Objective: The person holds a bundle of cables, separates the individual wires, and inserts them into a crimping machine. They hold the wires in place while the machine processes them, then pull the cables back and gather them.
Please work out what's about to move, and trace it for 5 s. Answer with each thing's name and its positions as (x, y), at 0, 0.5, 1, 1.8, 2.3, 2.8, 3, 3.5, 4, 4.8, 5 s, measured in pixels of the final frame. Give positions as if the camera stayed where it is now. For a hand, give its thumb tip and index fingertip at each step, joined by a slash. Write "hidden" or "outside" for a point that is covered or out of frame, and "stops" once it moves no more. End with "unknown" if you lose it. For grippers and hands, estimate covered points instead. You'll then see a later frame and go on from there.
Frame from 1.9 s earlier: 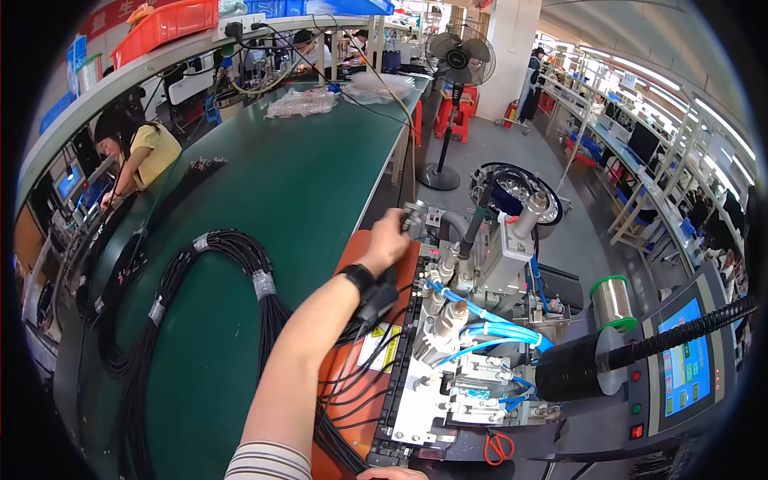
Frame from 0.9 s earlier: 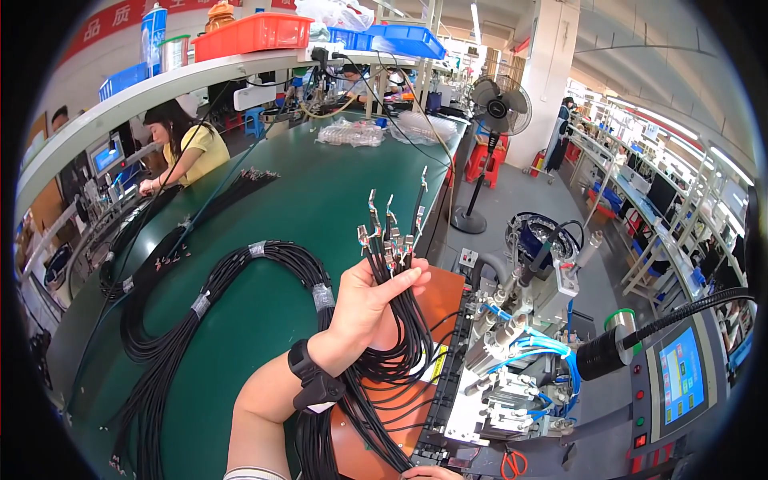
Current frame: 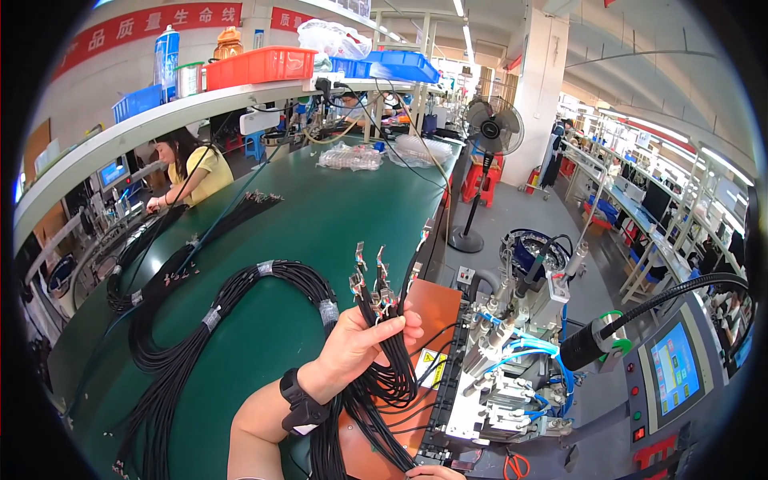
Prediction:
bundle of black cables: (329, 314) (325, 328) (274, 369) (298, 424) (431, 382) (488, 392) (495, 393) (492, 392) (496, 390) (497, 381) (498, 382)
left hand: (399, 319)/(408, 305) (388, 341)/(403, 324) (333, 395)/(349, 374) (299, 442)/(312, 419) (487, 424)/(495, 419) (535, 441)/(528, 448) (530, 451)/(521, 457) (527, 451)/(519, 454) (531, 445)/(522, 451) (527, 421)/(522, 431) (523, 423)/(521, 430)

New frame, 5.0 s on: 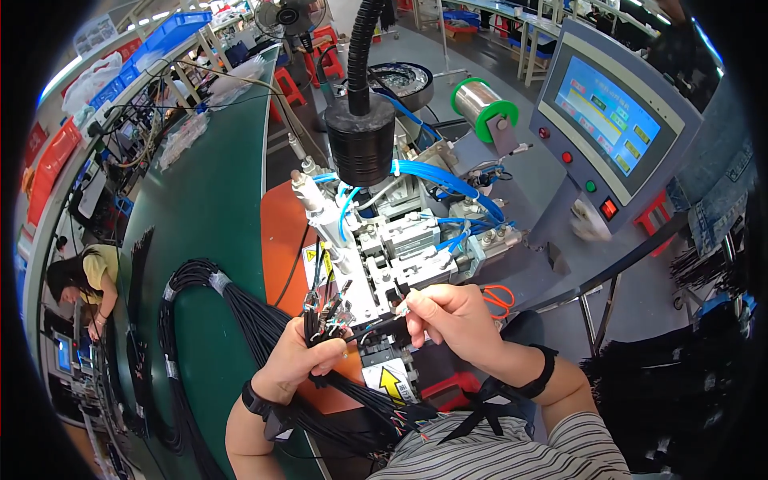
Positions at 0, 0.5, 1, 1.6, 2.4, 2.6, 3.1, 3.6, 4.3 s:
bundle of black cables: (244, 307) (251, 306) (252, 303) (233, 293) (237, 280) (225, 276) (173, 288) (190, 275) (192, 267)
left hand: (341, 333)/(349, 341) (355, 333)/(356, 346) (356, 332)/(350, 353) (329, 338)/(338, 342) (334, 331)/(342, 334) (319, 324)/(329, 328) (196, 208)/(208, 208) (224, 184)/(230, 186) (226, 177)/(234, 179)
right hand: (410, 296)/(399, 315) (421, 294)/(405, 315) (413, 293)/(413, 324) (368, 299)/(371, 323) (364, 292)/(367, 311) (353, 287)/(350, 302) (291, 394)/(287, 386) (279, 364)/(274, 357) (283, 354)/(278, 344)

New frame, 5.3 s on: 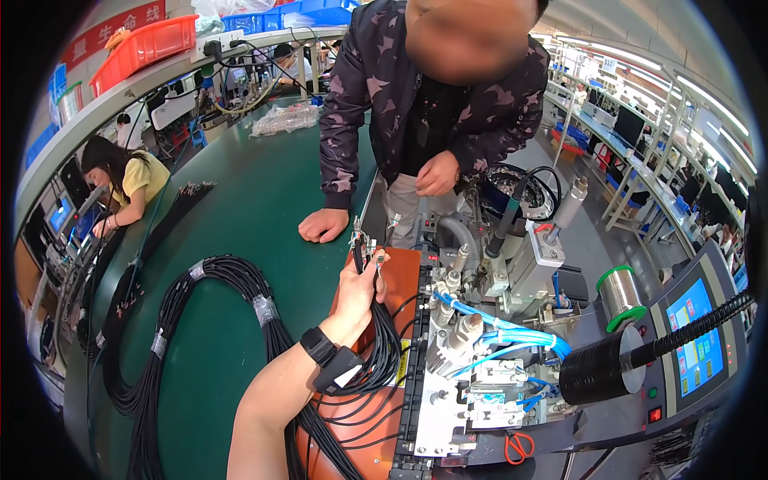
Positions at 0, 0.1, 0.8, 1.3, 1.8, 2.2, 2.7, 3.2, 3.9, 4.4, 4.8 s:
bundle of black cables: (274, 334) (273, 333) (295, 342) (374, 413) (353, 422) (378, 419) (381, 408) stops
left hand: (381, 250)/(386, 260) (381, 250)/(386, 260) (395, 248)/(397, 258) (420, 474)/(430, 456) outside outside/(461, 477) (458, 476)/(464, 466) outside/(468, 473) stops
right hand: outside outside outside outside outside outside/(472, 474) (473, 470)/(470, 464) (478, 467)/(468, 465) (467, 476)/(468, 467) (472, 474)/(465, 470) (473, 473)/(467, 469)

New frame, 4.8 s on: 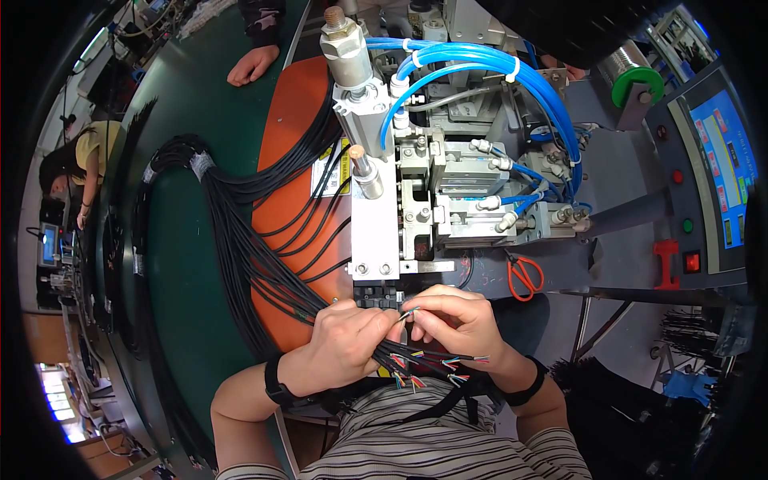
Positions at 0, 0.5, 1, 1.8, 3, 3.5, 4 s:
bundle of black cables: (217, 194) (217, 190) (218, 191) (217, 191) (185, 216) (188, 220) (191, 215)
left hand: (399, 329)/(398, 321) (386, 333)/(389, 314) (376, 331)/(385, 306) (361, 327)/(382, 291) (323, 356)/(343, 339) (361, 365)/(384, 339) (381, 356)/(381, 338)
right hand: (417, 314)/(404, 306) (406, 316)/(403, 306) (407, 307)/(412, 305) (403, 297)/(406, 295) (397, 333)/(390, 321) (412, 334)/(396, 326) (395, 349)/(387, 330)

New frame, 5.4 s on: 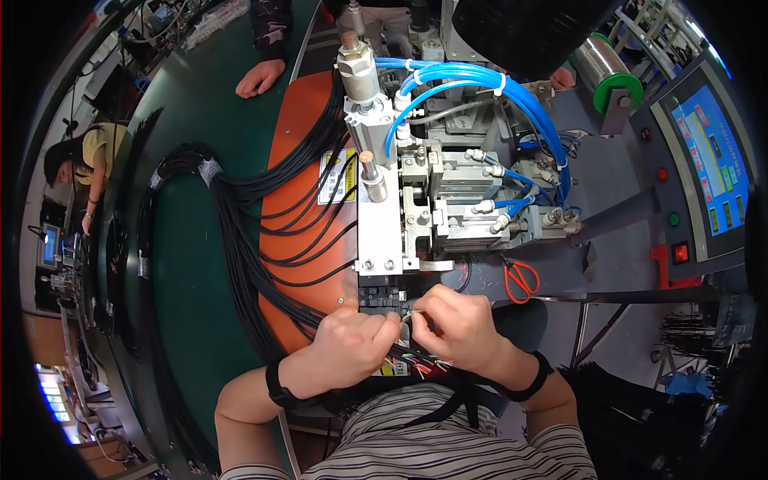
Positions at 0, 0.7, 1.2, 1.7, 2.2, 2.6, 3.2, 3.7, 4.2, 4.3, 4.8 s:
bundle of black cables: (223, 199) (227, 197) (228, 196) (219, 179) (228, 185) (225, 184) (233, 176) (227, 190) (176, 214) (167, 222) (121, 326)
left hand: (384, 346)/(394, 327) (369, 323)/(388, 292) (372, 326)/(399, 294) (380, 325)/(409, 285) (383, 324)/(409, 291) (384, 320)/(405, 292) (395, 317)/(423, 290) (395, 330)/(428, 304) (306, 357)/(327, 339) (299, 381)/(314, 366) outside/(250, 476)
right hand: (414, 316)/(418, 312) (411, 299)/(415, 296) (410, 298)/(415, 295) (423, 290)/(426, 285) (423, 292)/(426, 285) (427, 293)/(429, 287) (434, 285)/(437, 287) (434, 301)/(437, 311) (400, 318)/(405, 333) (405, 326)/(408, 336) (270, 463)/(265, 450)

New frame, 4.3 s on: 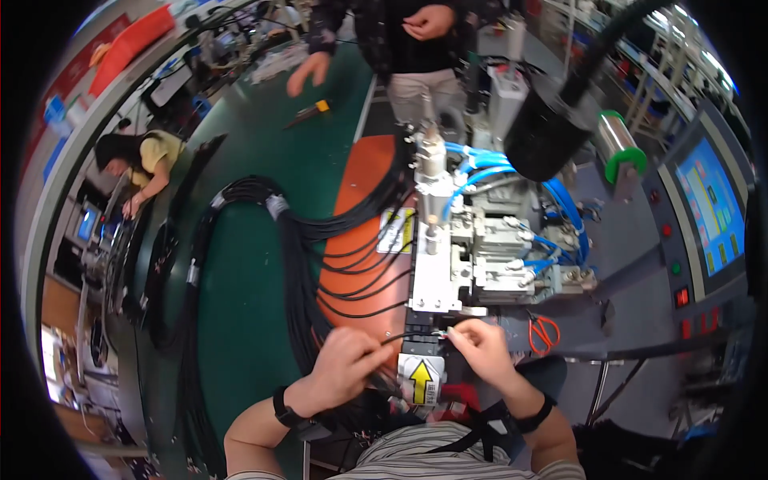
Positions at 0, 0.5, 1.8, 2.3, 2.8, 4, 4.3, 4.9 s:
bundle of black cables: (289, 233) (225, 299) (316, 237) (332, 228) (333, 232) (318, 236) stops
left hand: (368, 366)/(387, 351) (301, 461)/(301, 444) (429, 369)/(441, 346) (446, 350)/(452, 334) (449, 355)/(451, 345) (427, 368)/(429, 358) (420, 379)/(429, 369) (434, 360)/(433, 351)
right hand: (451, 333)/(452, 342) (315, 442)/(310, 433) (456, 357)/(450, 343) (472, 331)/(465, 324) (463, 347)/(460, 327) (453, 350)/(444, 345) (450, 358)/(445, 356) (449, 347)/(448, 341)

